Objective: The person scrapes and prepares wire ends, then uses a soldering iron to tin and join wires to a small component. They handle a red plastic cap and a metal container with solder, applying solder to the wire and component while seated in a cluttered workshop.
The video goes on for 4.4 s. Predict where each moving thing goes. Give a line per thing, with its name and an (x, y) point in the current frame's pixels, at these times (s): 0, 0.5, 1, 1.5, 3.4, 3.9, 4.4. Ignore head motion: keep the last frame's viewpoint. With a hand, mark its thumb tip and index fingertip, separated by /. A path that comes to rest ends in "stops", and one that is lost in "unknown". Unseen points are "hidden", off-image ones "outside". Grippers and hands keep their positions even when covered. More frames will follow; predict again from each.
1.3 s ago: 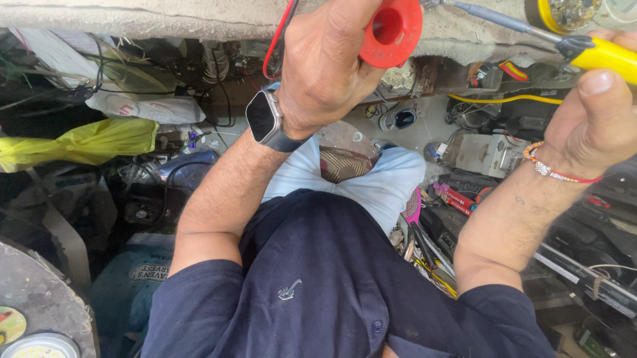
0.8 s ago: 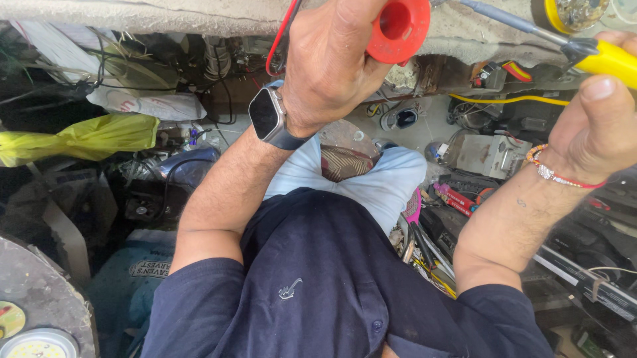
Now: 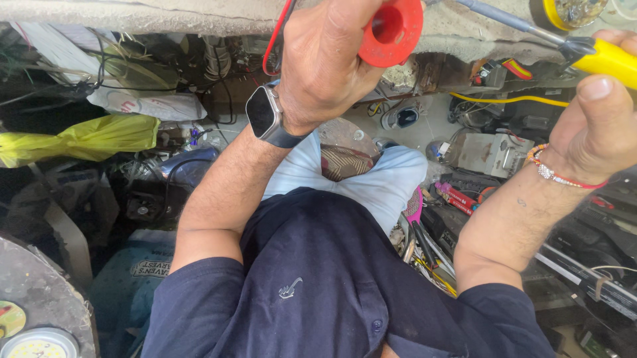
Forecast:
yellow-handled soldering iron: (579, 50) (581, 49) (581, 48) (581, 47) (591, 52) (597, 53) (574, 84)
right hand: (595, 87)/(622, 47) (597, 85)/(616, 42) (597, 85)/(614, 43) (597, 84)/(617, 42) (604, 89)/(614, 49) (600, 94)/(610, 61) (573, 122)/(606, 101)

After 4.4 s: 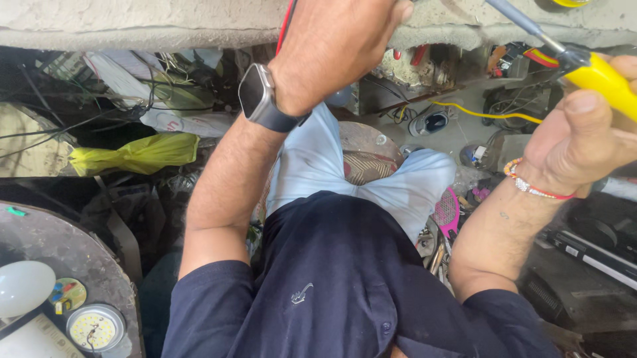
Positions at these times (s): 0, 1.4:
yellow-handled soldering iron: (579, 63) (552, 90)
right hand: (583, 100)/(618, 76) (548, 115)/(595, 110)

